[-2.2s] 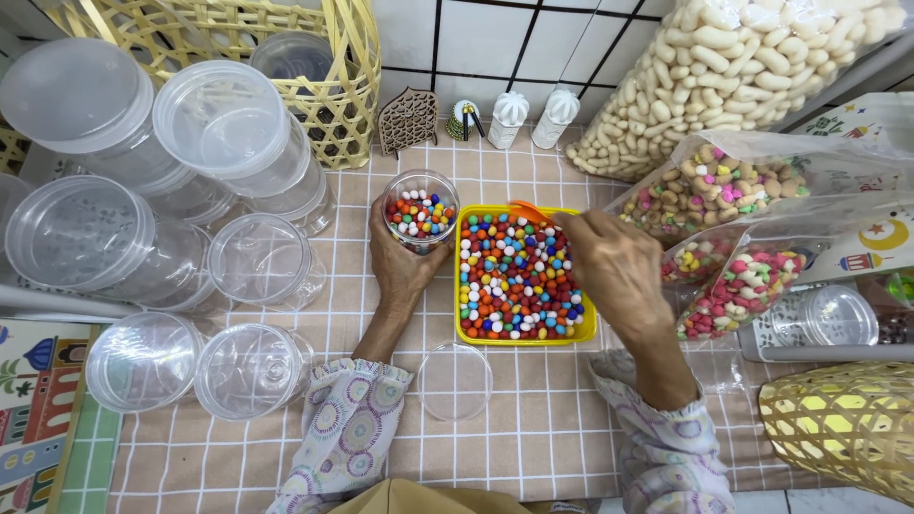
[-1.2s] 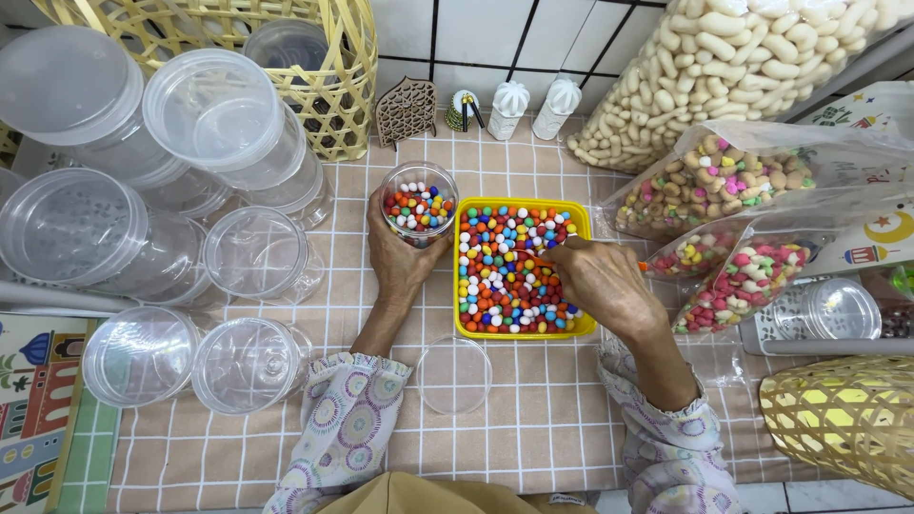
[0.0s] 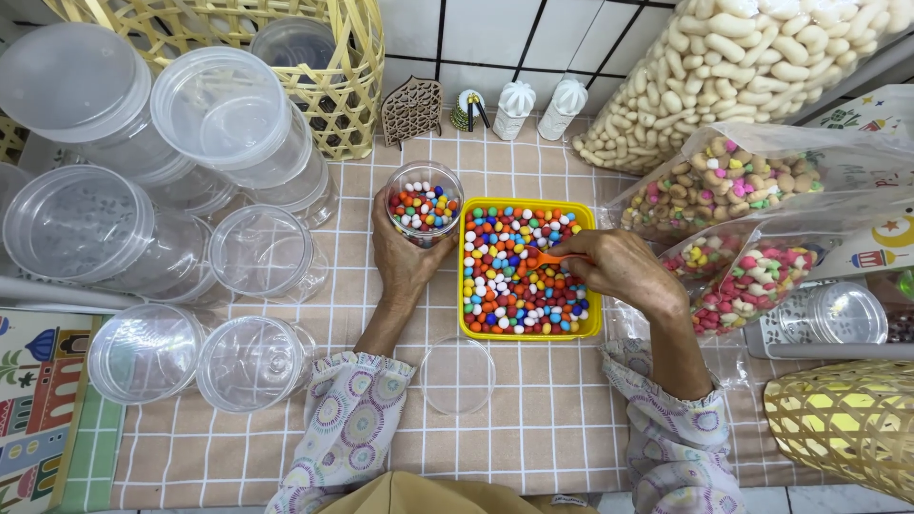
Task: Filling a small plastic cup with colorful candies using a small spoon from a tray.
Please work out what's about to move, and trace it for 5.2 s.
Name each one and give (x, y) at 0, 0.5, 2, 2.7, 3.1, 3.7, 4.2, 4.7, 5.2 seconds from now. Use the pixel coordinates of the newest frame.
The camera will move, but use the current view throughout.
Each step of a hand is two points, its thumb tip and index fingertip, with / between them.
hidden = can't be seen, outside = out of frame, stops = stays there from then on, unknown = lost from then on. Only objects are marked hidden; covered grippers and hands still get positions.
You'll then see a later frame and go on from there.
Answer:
small orange plastic spoon: (551, 260) (558, 256) (561, 251) (550, 236) (501, 215) (453, 196) (528, 215) (544, 256) (543, 258)
right hand: (564, 265)/(555, 257) (571, 261)/(558, 253) (572, 255)/(559, 248) (565, 246)/(552, 235) (522, 222)/(506, 212) (484, 213)/(468, 202) (547, 225)/(539, 218) (567, 258)/(562, 264) (555, 258)/(550, 260)

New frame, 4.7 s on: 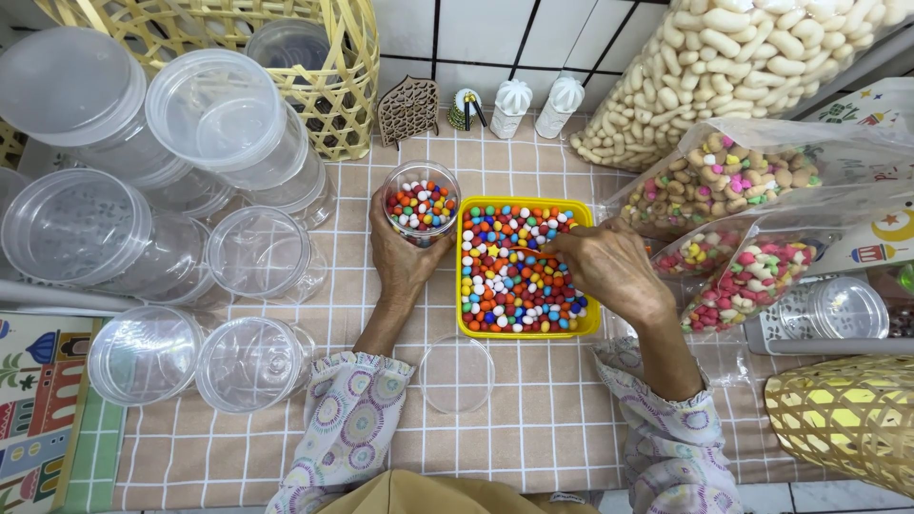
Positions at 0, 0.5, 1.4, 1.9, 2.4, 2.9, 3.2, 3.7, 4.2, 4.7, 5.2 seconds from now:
small orange plastic spoon: (543, 254) (542, 256) (551, 250) (551, 247) (552, 246) (544, 238) (535, 230) (489, 205) (465, 188) (549, 263) (540, 267)
right hand: (566, 256)/(561, 262) (554, 256)/(549, 258) (562, 249)/(553, 246) (563, 248)/(555, 243) (563, 246)/(554, 243) (555, 243)/(542, 233) (545, 241)/(530, 225) (517, 216)/(497, 202) (512, 206)/(490, 203) (573, 266)/(567, 271) (549, 271)/(542, 268)

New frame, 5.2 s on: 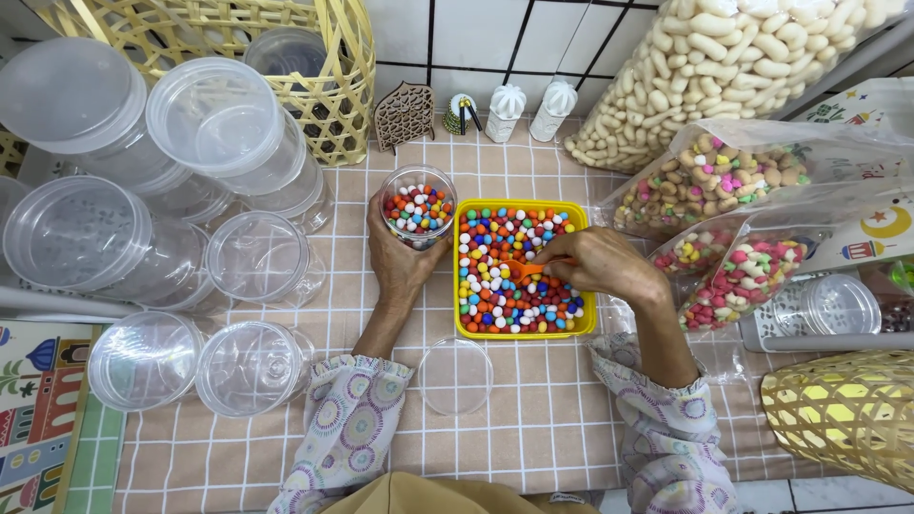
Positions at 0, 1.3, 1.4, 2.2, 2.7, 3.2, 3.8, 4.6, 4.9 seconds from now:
small orange plastic spoon: (536, 268) (544, 250) (544, 250) (532, 247) (527, 258) (529, 267) (533, 262) (520, 257) (517, 259)
right hand: (544, 272)/(537, 269) (559, 255)/(549, 249) (557, 254)/(549, 248) (544, 252)/(536, 246) (543, 260)/(533, 258) (540, 267)/(533, 267) (543, 266)/(535, 261) (530, 262)/(521, 257) (529, 263)/(519, 257)

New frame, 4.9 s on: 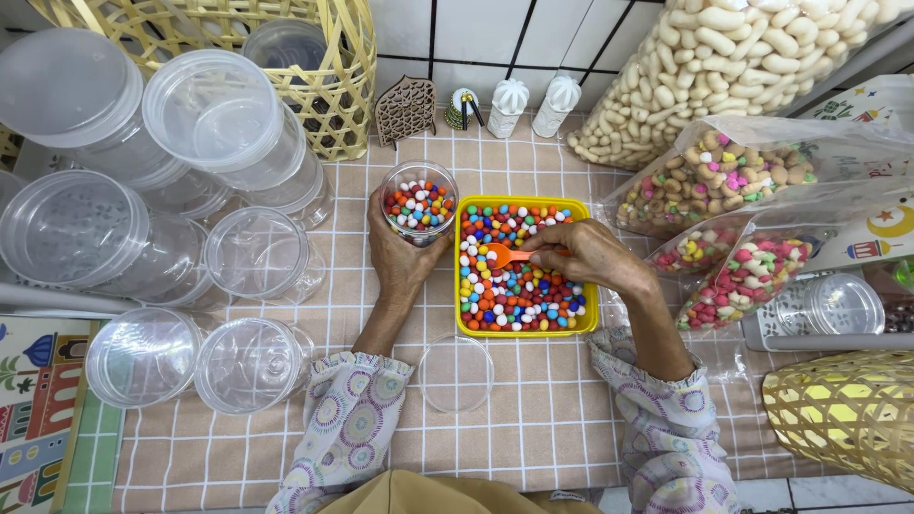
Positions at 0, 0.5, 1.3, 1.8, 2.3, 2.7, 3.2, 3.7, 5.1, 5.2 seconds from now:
small orange plastic spoon: (520, 256) (528, 249) (546, 236) (537, 247) (528, 246) (535, 247) (539, 244) (511, 213) (529, 266) (528, 265)
right hand: (531, 259)/(521, 254) (541, 254)/(532, 247) (560, 245)/(551, 237) (549, 250)/(542, 245) (537, 253)/(532, 246) (545, 249)/(535, 250) (556, 249)/(544, 240) (524, 220)/(518, 208) (536, 263)/(531, 268) (530, 269)/(525, 266)

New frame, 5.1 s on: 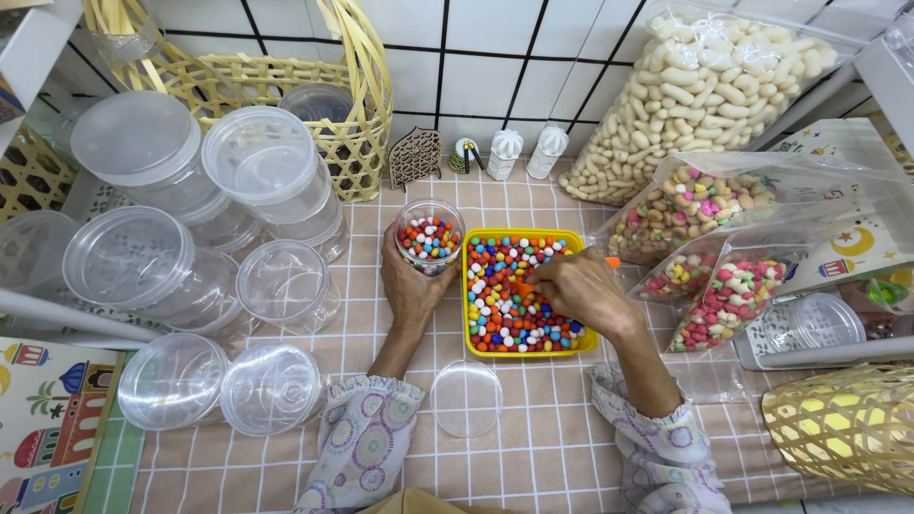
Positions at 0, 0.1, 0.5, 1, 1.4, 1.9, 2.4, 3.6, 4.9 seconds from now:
small orange plastic spoon: (531, 288) (530, 288) (543, 276) (545, 268) (549, 262) (549, 263) (549, 261) (545, 265) (535, 273)
right hand: (538, 285)/(533, 290) (533, 291)/(528, 289) (548, 279)/(541, 274) (554, 272)/(547, 265) (559, 267)/(552, 261) (556, 268)/(550, 261) (556, 268)/(552, 260) (553, 269)/(545, 261) (545, 280)/(536, 278)

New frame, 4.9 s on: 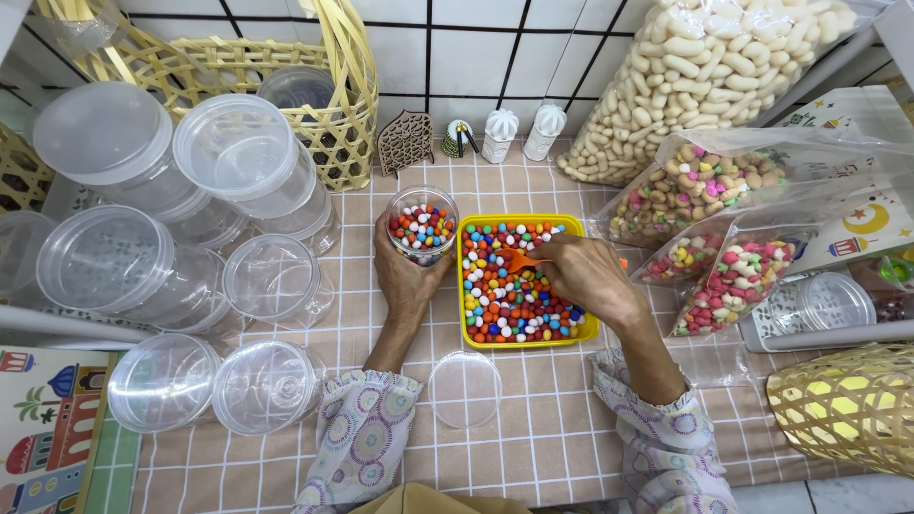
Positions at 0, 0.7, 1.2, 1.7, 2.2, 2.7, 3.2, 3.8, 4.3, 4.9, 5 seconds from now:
small orange plastic spoon: (531, 261) (536, 263) (525, 241) (443, 217) (557, 260) (539, 269) (543, 259) (544, 252) (480, 209) (558, 264) (556, 300)
right hand: (542, 268)/(533, 266) (544, 269)/(534, 261) (531, 252)/(522, 240) (471, 228)/(459, 225) (573, 262)/(571, 272) (544, 270)/(542, 266) (551, 264)/(546, 258) (551, 258)/(546, 250) (497, 225)/(484, 208) (573, 266)/(569, 266) (568, 299)/(562, 300)

